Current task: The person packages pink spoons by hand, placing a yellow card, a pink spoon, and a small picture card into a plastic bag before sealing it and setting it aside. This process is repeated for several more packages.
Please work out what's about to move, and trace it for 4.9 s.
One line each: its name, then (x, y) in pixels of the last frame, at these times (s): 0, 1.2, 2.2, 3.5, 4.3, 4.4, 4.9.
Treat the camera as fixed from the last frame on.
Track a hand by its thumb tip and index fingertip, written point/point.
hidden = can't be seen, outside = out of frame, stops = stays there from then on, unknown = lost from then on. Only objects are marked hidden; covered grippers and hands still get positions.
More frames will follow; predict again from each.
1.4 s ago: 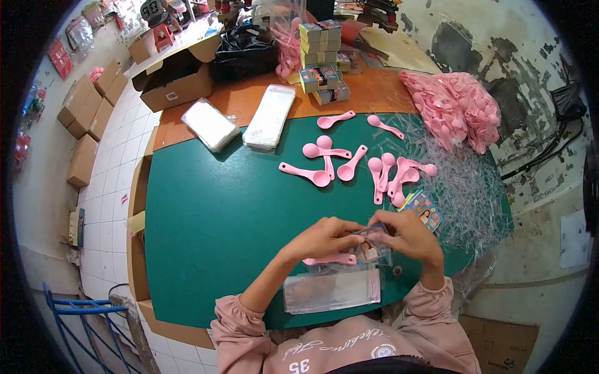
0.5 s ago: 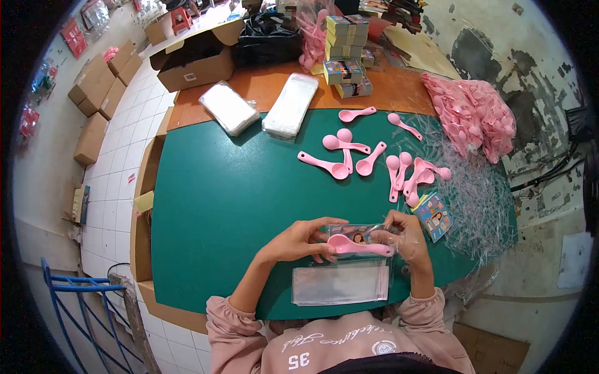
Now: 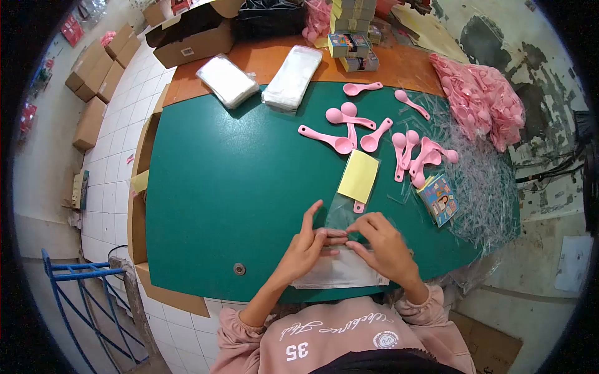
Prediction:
pink plastic spoon: (359, 204) hidden (368, 230) (364, 235) (194, 178) stops
picture card with yellow back: (358, 176) (358, 195) (356, 202) (348, 208) (176, 169) stops
clear plastic bag: (354, 189) (357, 205) (358, 211) (350, 211) (180, 173) stops
pink plastic spoon: (327, 138) (327, 138) (327, 138) (327, 138) (320, 139) (342, 143) (400, 260)
left hand: (326, 228)/(321, 204) (336, 240)/(336, 216) (343, 241)/(356, 242) (341, 239)/(331, 235) (302, 216)/(300, 199) (360, 253)/(361, 233) (366, 242)/(364, 234)
right hand: (351, 246)/(353, 230) (347, 256)/(352, 245) (420, 235)/(431, 206) (370, 237)/(374, 228) (326, 144)/(321, 133) (344, 153)/(334, 132) (409, 252)/(411, 241)

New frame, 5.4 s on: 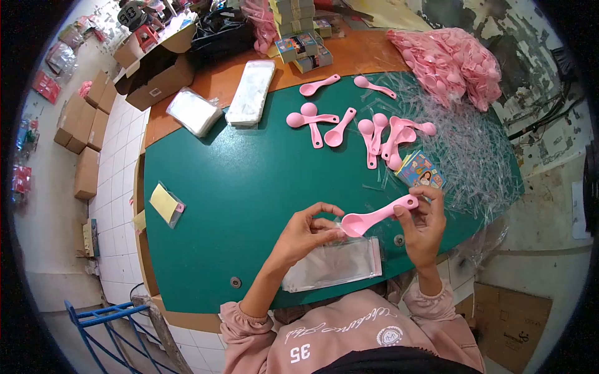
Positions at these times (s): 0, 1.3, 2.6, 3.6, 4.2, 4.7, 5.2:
pink plastic spoon: (377, 216) (312, 248) (317, 244) hidden (329, 212) stops
picture card with yellow back: (422, 173) (420, 175) (348, 226) (310, 180) (313, 188) stops
clear plastic bag: (329, 249) (330, 235) (328, 239) (309, 193) (313, 200) (320, 201) (318, 202)
left hand: (342, 233)/(339, 218) (327, 211)/(344, 214) (329, 224)/(322, 183) (305, 223)/(297, 202) (313, 232)/(306, 207) (308, 226)/(307, 206) (311, 225)/(322, 217)
right hand: (397, 207)/(412, 190) (432, 177)/(440, 171) (347, 219)/(345, 208) (335, 239)/(324, 217) (327, 248)/(329, 240) (390, 235)/(389, 222) (342, 239)/(338, 213)

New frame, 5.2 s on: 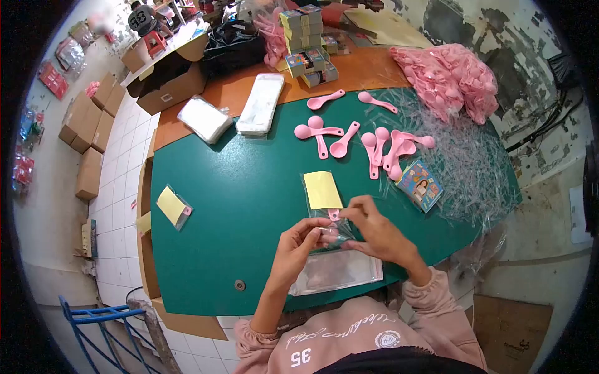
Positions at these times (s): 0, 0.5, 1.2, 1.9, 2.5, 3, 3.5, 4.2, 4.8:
pink plastic spoon: (334, 213) (338, 226) (336, 226) (333, 229) (192, 215) (186, 209) stops
picture card with yellow back: (322, 190) (325, 202) (321, 203) (319, 205) (180, 199) (176, 193) stops
clear plastic bag: (326, 206) (327, 212) (322, 207) (321, 209) (183, 203) (178, 198) stops
pink plastic spoon: (344, 140) (344, 140) (344, 140) (344, 140) (344, 148) (349, 160) (381, 262) (379, 219) (365, 227)
clear plastic bag: hidden hidden hidden hidden (334, 266) (334, 266) (333, 265) (335, 256) (336, 249)
left hand: (317, 229)/(328, 222) (311, 242)/(312, 232) (314, 238)/(311, 238) (309, 230)/(297, 212) (167, 214)/(152, 199) (358, 256)/(358, 242) (355, 250)/(357, 239) (349, 237)/(348, 221) (346, 228)/(348, 227)
right hand: (346, 243)/(343, 217) (347, 235)/(347, 226) (340, 219)/(344, 221) (339, 222)/(336, 206) (354, 141)/(348, 136) (368, 167)/(363, 160) (395, 242)/(393, 237) (400, 209)/(407, 196) (380, 216)/(389, 199)

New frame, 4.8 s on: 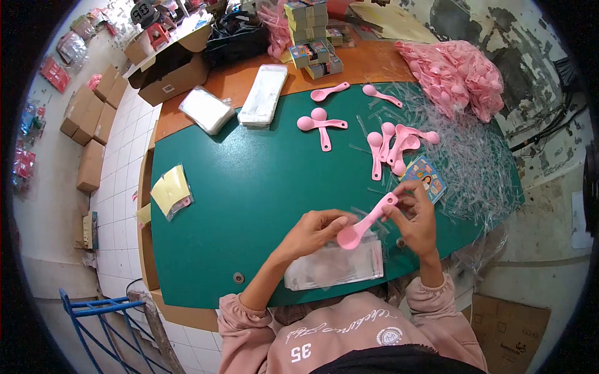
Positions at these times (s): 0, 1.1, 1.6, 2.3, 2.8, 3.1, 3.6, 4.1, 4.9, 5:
pink plastic spoon: (367, 222) (332, 231) (336, 232) (340, 229) (336, 230) (323, 222) (315, 198) hidden hidden hidden
picture card with yellow back: (424, 179) (425, 177) (403, 180) (384, 210) (364, 215) (341, 198) (322, 187) (321, 156) (316, 178) (315, 178)
clear plastic bag: (337, 243) (345, 219) (349, 216) (352, 221) (348, 221) (333, 213) (330, 192) (339, 172) (319, 188) (318, 189)
left hand: (348, 222)/(350, 221) (344, 196)/(354, 203) (349, 198)/(357, 203) (353, 208)/(357, 207) (352, 206)/(356, 197) (336, 199)/(326, 166) (299, 195)/(296, 169) (309, 191)/(292, 166) (295, 215)/(296, 195) (294, 213)/(296, 194)
right hand: (383, 210)/(392, 193) (441, 178)/(445, 169) (424, 179)/(423, 164) (400, 201)/(391, 190) (374, 207)/(369, 195) (337, 204)/(338, 189) (346, 192)/(354, 189) (345, 175)/(348, 164) (311, 235)/(312, 222) (310, 236)/(313, 224)

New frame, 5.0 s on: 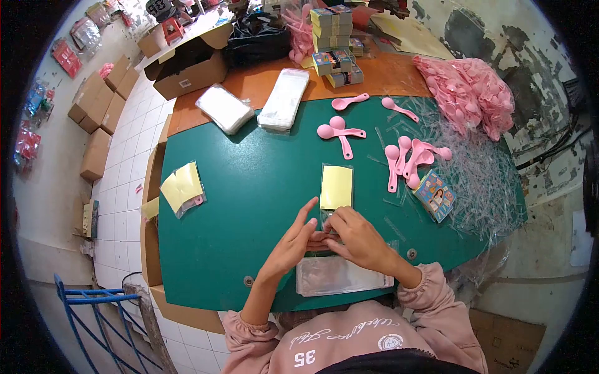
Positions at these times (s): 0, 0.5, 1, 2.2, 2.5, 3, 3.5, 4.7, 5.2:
pink plastic spoon: hidden (346, 215) (348, 207) (353, 205) (354, 207) (353, 206) (237, 180) hidden hidden
picture card with yellow back: (337, 187) (335, 190) (331, 185) (339, 181) (339, 183) (338, 183) (218, 165) hidden hidden
clear plastic bag: (337, 197) (336, 201) (337, 199) (340, 186) (339, 187) (338, 187) (221, 169) hidden hidden
pink plastic spoon: (341, 132) (341, 132) (341, 132) (341, 132) (341, 132) (341, 132) (341, 132) (409, 190) (407, 268)
left hand: (313, 220)/(315, 201) (330, 223)/(327, 200) (336, 224)/(344, 220) (334, 218)/(330, 211) (333, 217)/(327, 212) (332, 212)/(328, 201) (223, 188)/(213, 172) (267, 196)/(264, 189) (366, 254)/(366, 241)
right hand: (327, 243)/(331, 232) (346, 245)/(351, 237) (484, 163)/(483, 151) (363, 215)/(364, 208) (360, 202)/(363, 203) (359, 202)/(356, 190) (361, 149)/(356, 136) (429, 183)/(428, 177) (419, 257)/(421, 244)

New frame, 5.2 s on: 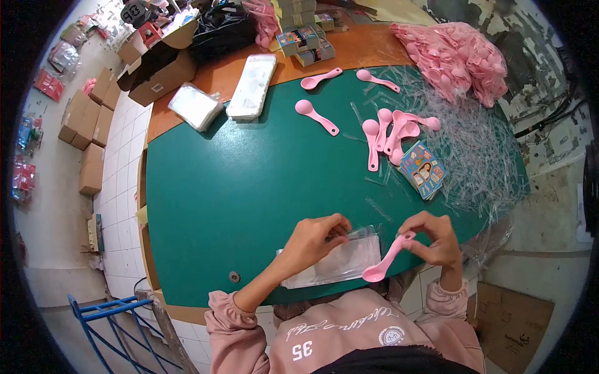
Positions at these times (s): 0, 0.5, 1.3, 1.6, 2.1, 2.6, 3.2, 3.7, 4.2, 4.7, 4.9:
pink plastic spoon: (389, 257) (390, 242) (367, 198) (345, 220) (317, 225) (312, 221) (323, 234) (314, 232) (312, 201) (318, 178) (310, 181)
picture card with yellow back: (423, 170) (423, 170) (423, 170) (423, 170) (423, 170) (417, 166) (355, 217) (334, 210) (317, 187) (301, 153) (300, 154)
clear plastic bag: (330, 257) (332, 243) (328, 230) (330, 232) (330, 211) (326, 203) (337, 224) (329, 220) (323, 190) (301, 169) (299, 169)
left hand: (346, 241)/(345, 228) (334, 230)/(334, 213) (333, 214)/(329, 198) (339, 217)/(344, 203) (326, 189)/(345, 198) (320, 185)/(336, 190) (335, 209)/(345, 199) (328, 205)/(322, 168) (287, 205)/(286, 171) (293, 197)/(286, 175) (293, 200)/(285, 180)
right hand: (403, 244)/(403, 229) (405, 227)/(407, 216) (392, 185)/(400, 172) (360, 202)/(370, 184) (369, 233)/(365, 193) (431, 167)/(438, 158) (357, 212)/(358, 200) (337, 211)/(323, 199) (339, 188)/(342, 179) (326, 186)/(322, 165) (325, 210)/(316, 192)

